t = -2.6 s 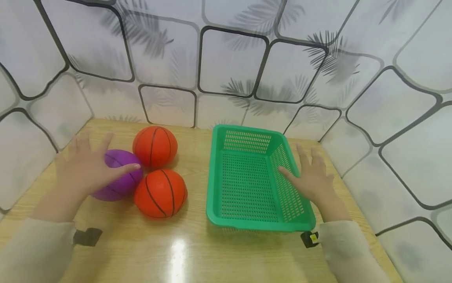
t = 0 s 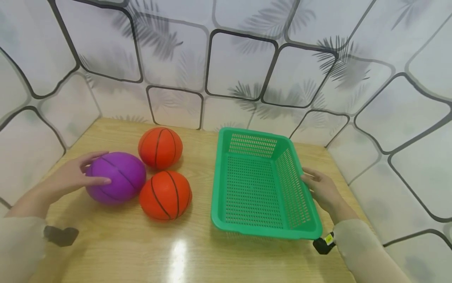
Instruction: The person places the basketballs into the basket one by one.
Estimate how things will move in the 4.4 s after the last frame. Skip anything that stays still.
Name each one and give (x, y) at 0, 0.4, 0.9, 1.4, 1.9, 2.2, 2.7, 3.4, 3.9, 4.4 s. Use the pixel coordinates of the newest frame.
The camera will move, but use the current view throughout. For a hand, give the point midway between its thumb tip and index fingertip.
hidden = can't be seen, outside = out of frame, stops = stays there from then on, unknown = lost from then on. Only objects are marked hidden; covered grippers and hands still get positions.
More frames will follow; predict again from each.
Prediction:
purple basketball: (116, 178) (114, 179) (106, 164) (112, 137) (135, 120) (157, 115) (196, 119) (243, 124) (265, 134) (271, 147)
left hand: (110, 165) (106, 168) (96, 154) (102, 128) (126, 110) (150, 105) (191, 108) (240, 113) (262, 123) (269, 137)

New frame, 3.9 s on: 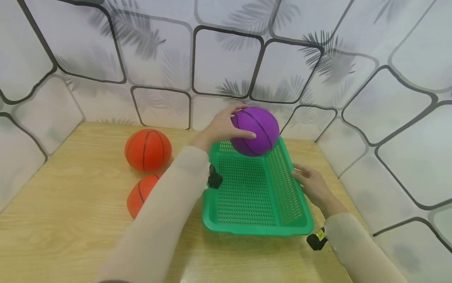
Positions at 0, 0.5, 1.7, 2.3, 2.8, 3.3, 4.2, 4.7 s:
purple basketball: (254, 131) (261, 144) (258, 159) stops
left hand: (250, 120) (258, 135) (257, 150) (250, 135) (234, 132) (213, 128) (162, 135) (146, 140)

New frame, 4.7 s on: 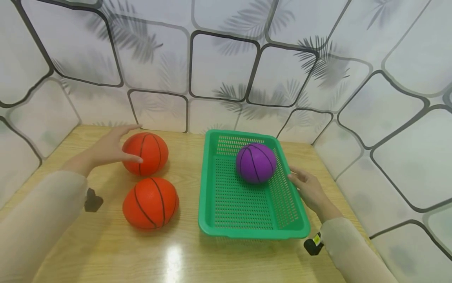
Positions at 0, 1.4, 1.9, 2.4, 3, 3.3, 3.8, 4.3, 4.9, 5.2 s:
orange basketball: (145, 154) (140, 151) (135, 138) (150, 130) (183, 135) (201, 139) (234, 151) (261, 171) (264, 192) (262, 199)
left hand: (143, 143) (136, 146) (129, 133) (142, 124) (176, 129) (194, 132) (227, 142) (257, 163) (261, 185) (260, 192)

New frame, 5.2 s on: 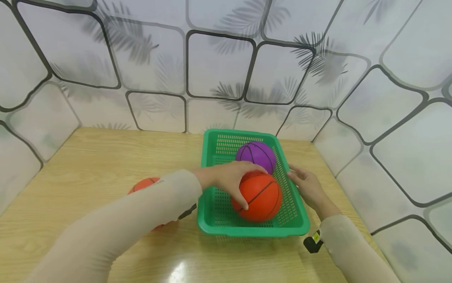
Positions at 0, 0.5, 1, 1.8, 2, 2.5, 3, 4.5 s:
orange basketball: (257, 197) (259, 201) (260, 202) (236, 201) stops
left hand: (259, 191) (262, 195) (263, 197) (251, 176) (244, 169) (221, 154) (194, 148) (149, 193)

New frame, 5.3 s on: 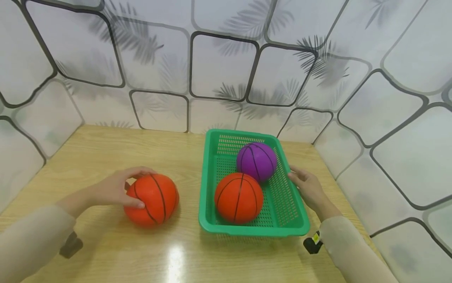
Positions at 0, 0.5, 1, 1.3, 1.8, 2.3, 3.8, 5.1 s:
orange basketball: (151, 200) (154, 173) (162, 149) (177, 137) (209, 135) (227, 144) (233, 160) (230, 157)
left hand: (152, 189) (152, 162) (158, 139) (173, 127) (205, 125) (225, 136) (223, 151) (217, 152)

